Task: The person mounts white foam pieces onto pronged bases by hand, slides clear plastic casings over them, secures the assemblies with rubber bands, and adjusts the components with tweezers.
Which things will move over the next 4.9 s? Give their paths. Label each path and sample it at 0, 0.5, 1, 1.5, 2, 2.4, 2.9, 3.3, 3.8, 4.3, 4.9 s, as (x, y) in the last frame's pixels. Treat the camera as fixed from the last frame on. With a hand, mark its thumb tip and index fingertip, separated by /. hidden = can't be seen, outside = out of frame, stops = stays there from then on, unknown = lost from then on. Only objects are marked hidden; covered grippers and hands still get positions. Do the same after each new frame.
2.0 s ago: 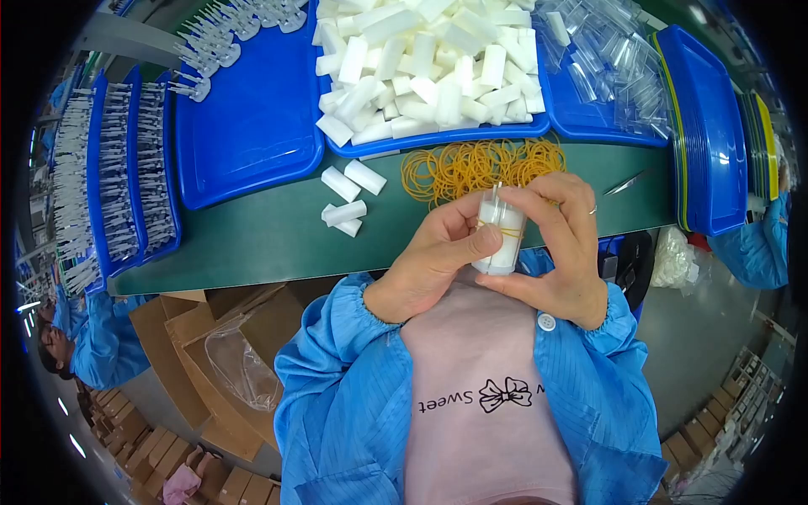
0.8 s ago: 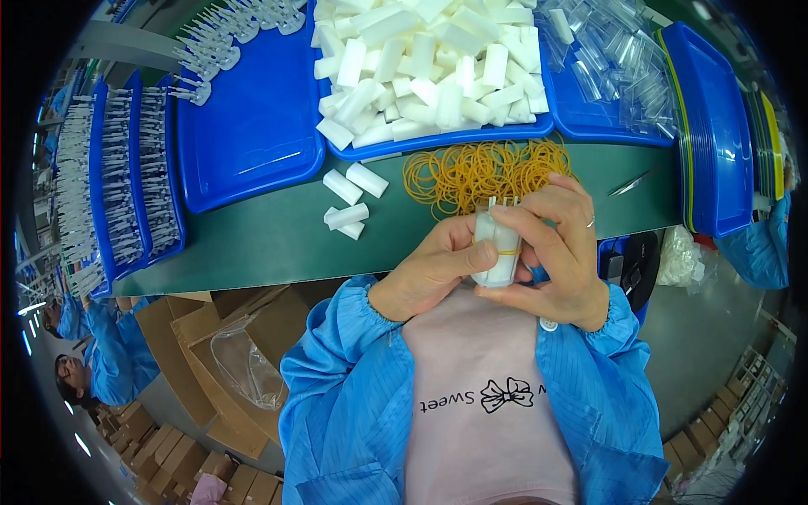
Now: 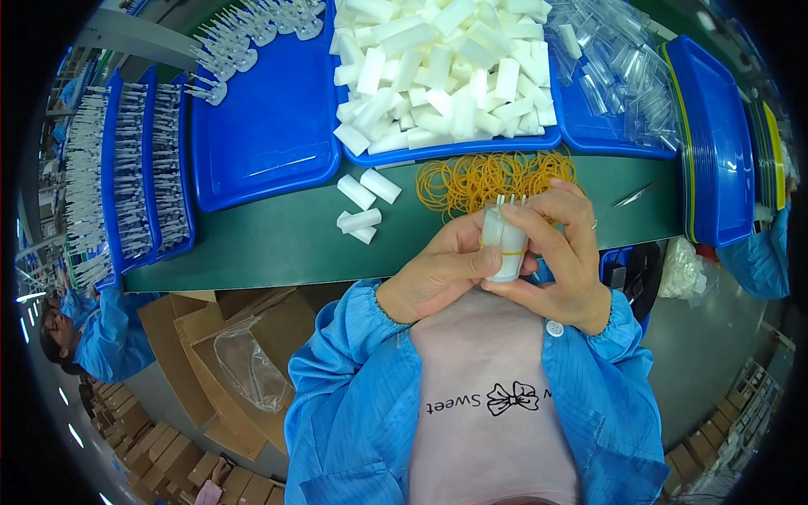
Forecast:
rubber-banded foam and casing assembly: (504, 242) (477, 229) (495, 241) (497, 248) (496, 249) (496, 248) (495, 244) (499, 247) (498, 244) (495, 239) (508, 237)
metal tweezers: (635, 194) (635, 194) (679, 208) (616, 218) (605, 210) (617, 206) (605, 228) (599, 202) (609, 199) (626, 201) (614, 212)
left hand: (498, 253)/(532, 230) (500, 252)/(511, 200) (516, 272)/(512, 196) (525, 283)/(512, 205) (526, 284)/(512, 206) (525, 275)/(516, 215) (523, 269)/(508, 208) (526, 274)/(514, 209) (524, 267)/(524, 217) (519, 263)/(513, 196) (510, 255)/(517, 192)
right hand: (494, 279)/(507, 214) (646, 193)/(645, 179) (660, 206)/(664, 188) (582, 219)/(568, 214) (577, 214)/(561, 212) (589, 208)/(573, 204) (549, 230)/(546, 221) (564, 215)/(550, 210) (579, 211)/(560, 206) (581, 210)/(569, 204) (560, 220)/(557, 211)

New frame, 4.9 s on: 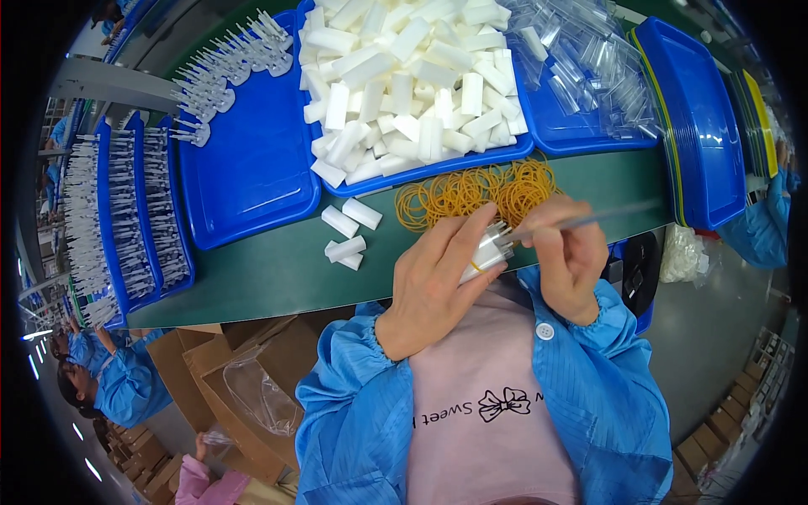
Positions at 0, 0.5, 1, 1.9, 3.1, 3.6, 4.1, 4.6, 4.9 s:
metal tweezers: (581, 220) (574, 197) (558, 198) (561, 186) (565, 178) (568, 206) (553, 188) (619, 174) (622, 196)
left hand: (493, 268)/(490, 207) (486, 265)/(487, 217) (489, 263)/(488, 220) (453, 236)/(498, 233) (453, 219)/(501, 226) (453, 219)/(503, 244) (455, 219)/(509, 237) (446, 206)/(499, 209) (489, 241)/(508, 216)
right hand: (535, 230)/(532, 221) (559, 202)/(546, 203) (549, 205)/(530, 210) (547, 195)/(531, 199) (554, 192)/(537, 194) (521, 226)/(516, 217) (530, 210)/(521, 208) (617, 178)/(613, 169) (612, 200)/(593, 185)

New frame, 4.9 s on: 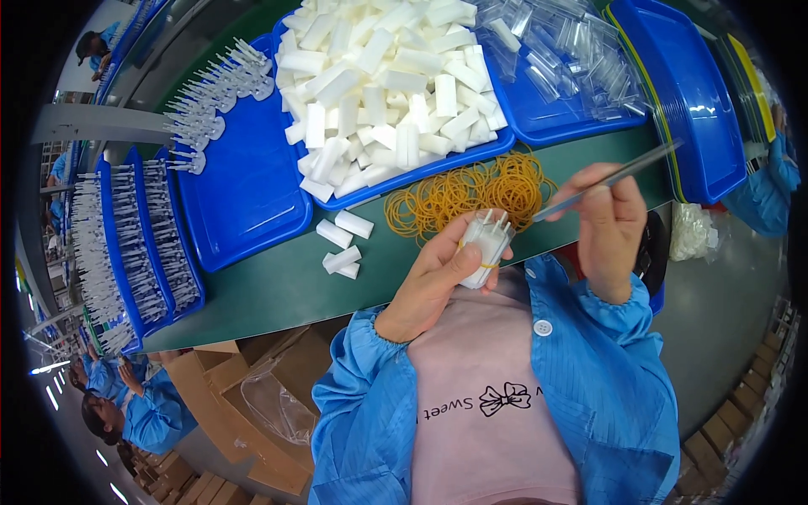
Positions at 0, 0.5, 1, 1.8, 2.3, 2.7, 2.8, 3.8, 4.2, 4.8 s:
rubber-banded foam and casing assembly: (484, 249) (488, 257) (485, 253) (491, 259) (724, 104) (717, 108) stops
metal tweezers: (609, 181) (552, 180) (611, 181) (598, 148) stops
white foam piece: (335, 234) (335, 234) (335, 234) (335, 234) (335, 234) (335, 234) (335, 234) (338, 250) (343, 256) (369, 229)
left hand: (477, 240)/(498, 213) (476, 250)/(509, 220) (461, 218)/(518, 227) (465, 219)/(519, 225) (346, 269)/(338, 206) (299, 263)/(291, 239) (334, 266)/(315, 238) (278, 290)/(276, 247) (208, 245)/(198, 223) (212, 164)/(196, 154)
right hand: (599, 185)/(578, 173) (539, 197)/(522, 195) (569, 189)/(563, 176) (541, 267)/(530, 196) (720, 101)/(736, 90) (674, 115)/(695, 84) (510, 244)/(497, 183) (373, 286)/(328, 258) (368, 296)/(325, 272) (370, 290)/(339, 267)

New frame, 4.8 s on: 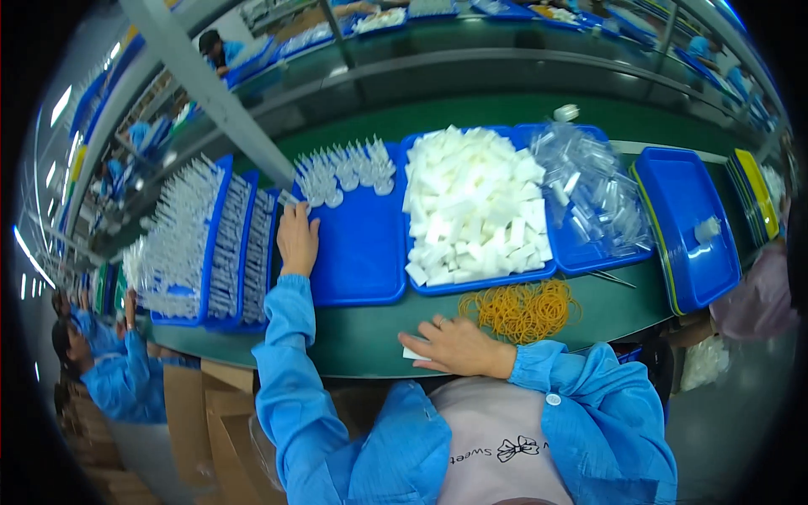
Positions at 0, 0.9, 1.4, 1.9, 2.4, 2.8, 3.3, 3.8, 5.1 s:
white pronged base: (307, 217) (308, 224) (376, 273) (422, 315) (485, 349) (482, 356) (453, 335) (424, 326) (484, 368)
white foam piece: hidden hidden hidden (540, 270) (532, 285) (525, 305) (461, 311) (432, 302) hidden
white foam piece: hidden (514, 290) (516, 294) (516, 294) (516, 294) (516, 294) (516, 294) (476, 357) (507, 361)
white foam piece: hidden hidden (528, 283) (542, 293) stops
white foam piece: (442, 311) (498, 277) stops
white foam piece: (415, 351) (495, 293) stops
left hand: (314, 222)/(306, 206) (299, 230)/(301, 217) (375, 278)/(364, 264) (424, 321)/(414, 306) (482, 350)/(483, 339) (479, 360)/(480, 343) (451, 338)/(443, 325) (420, 329)/(410, 313) (478, 370)/(479, 350)
right hand: (422, 363)/(405, 337) (511, 301)/(507, 265) (535, 292)/(531, 277) (537, 280)/(536, 264) (544, 279)/(528, 268) (543, 290)/(532, 287) (518, 310)/(517, 286) (487, 362)/(491, 347) (516, 348)/(511, 336)

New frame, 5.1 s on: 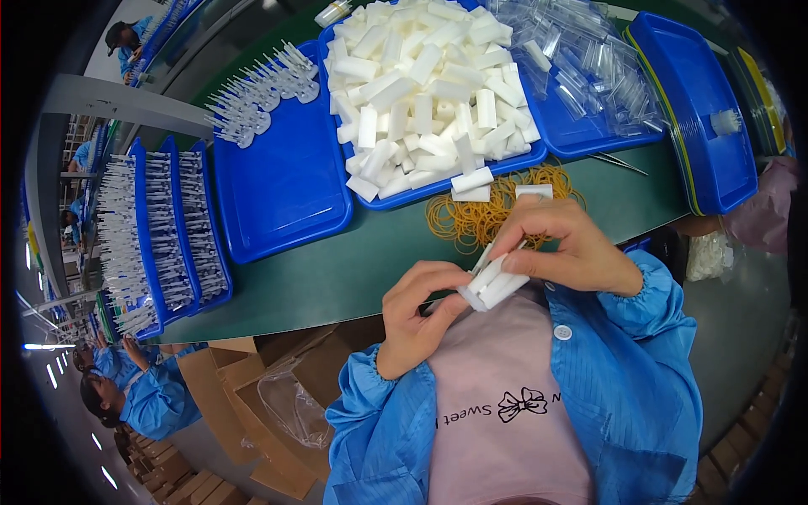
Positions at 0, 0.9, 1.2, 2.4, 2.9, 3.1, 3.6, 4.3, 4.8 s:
white pronged base: (473, 297) (486, 291) (490, 292) (483, 296) (442, 261) (442, 265) (463, 279) (476, 289) (479, 293)
white foam piece: (534, 192) (521, 176) (509, 189) (504, 272) (459, 234) (461, 239) hidden hidden hidden
white foam piece: (472, 181) (472, 181) (472, 181) (472, 181) (471, 179) (488, 174) (508, 199) (495, 233) (500, 263)
left hand: (466, 300)/(462, 277) (482, 307)/(487, 285) (486, 308)/(494, 287) (482, 295)/(483, 269) (439, 266)/(437, 245) (436, 270)/(437, 254) (453, 285)/(464, 273) (460, 299)/(479, 282) (469, 296)/(475, 266)
right hand: (508, 274)/(500, 257) (537, 181)/(512, 150) (527, 185)/(499, 156) (517, 262)/(515, 251) (498, 185)/(487, 167) (506, 184)/(504, 168) (527, 204)/(520, 186) (533, 208)/(524, 192) (518, 264)/(513, 247)

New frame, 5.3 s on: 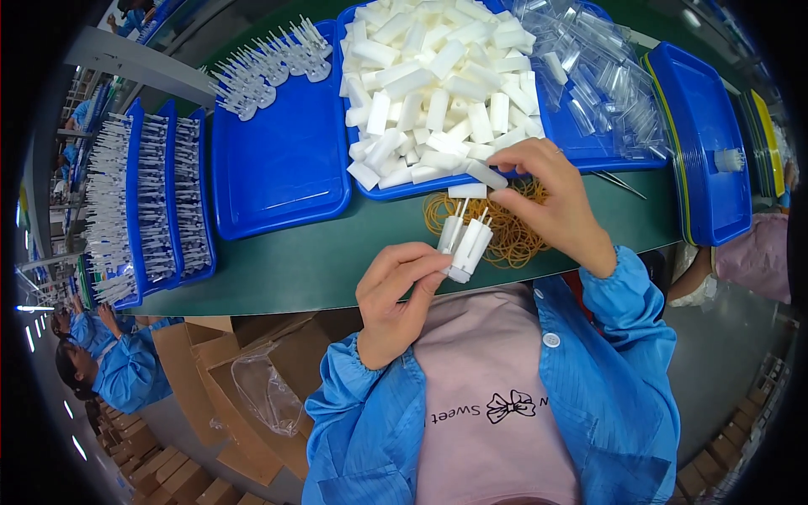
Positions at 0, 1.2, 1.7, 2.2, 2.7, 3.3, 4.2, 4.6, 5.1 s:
white pronged base: (456, 270) (468, 290) (475, 290) (465, 299) (459, 285) (460, 280) (439, 262) (464, 259) (459, 263)
white foam piece: (486, 174) (487, 232) (486, 261) (484, 277) (485, 268) (488, 263) hidden hidden hidden
clear plastic casing: hidden hidden hidden hidden hidden hidden hidden (583, 196) (513, 238)
left hand: (441, 272)/(443, 259) (453, 304)/(467, 286) (458, 308)/(485, 300) (458, 316)/(473, 306) (457, 287)/(449, 252) (462, 288)/(447, 241) (408, 255)/(437, 218) (464, 263)/(467, 213) (460, 263)/(456, 206)
right hand: (500, 207)/(490, 167) (515, 221)/(495, 211) (496, 242)/(505, 238) (503, 272)/(505, 260) (503, 253)/(500, 245) (509, 243)/(504, 244) (594, 123)/(599, 94) (579, 197)/(592, 157) (511, 253)/(531, 200)

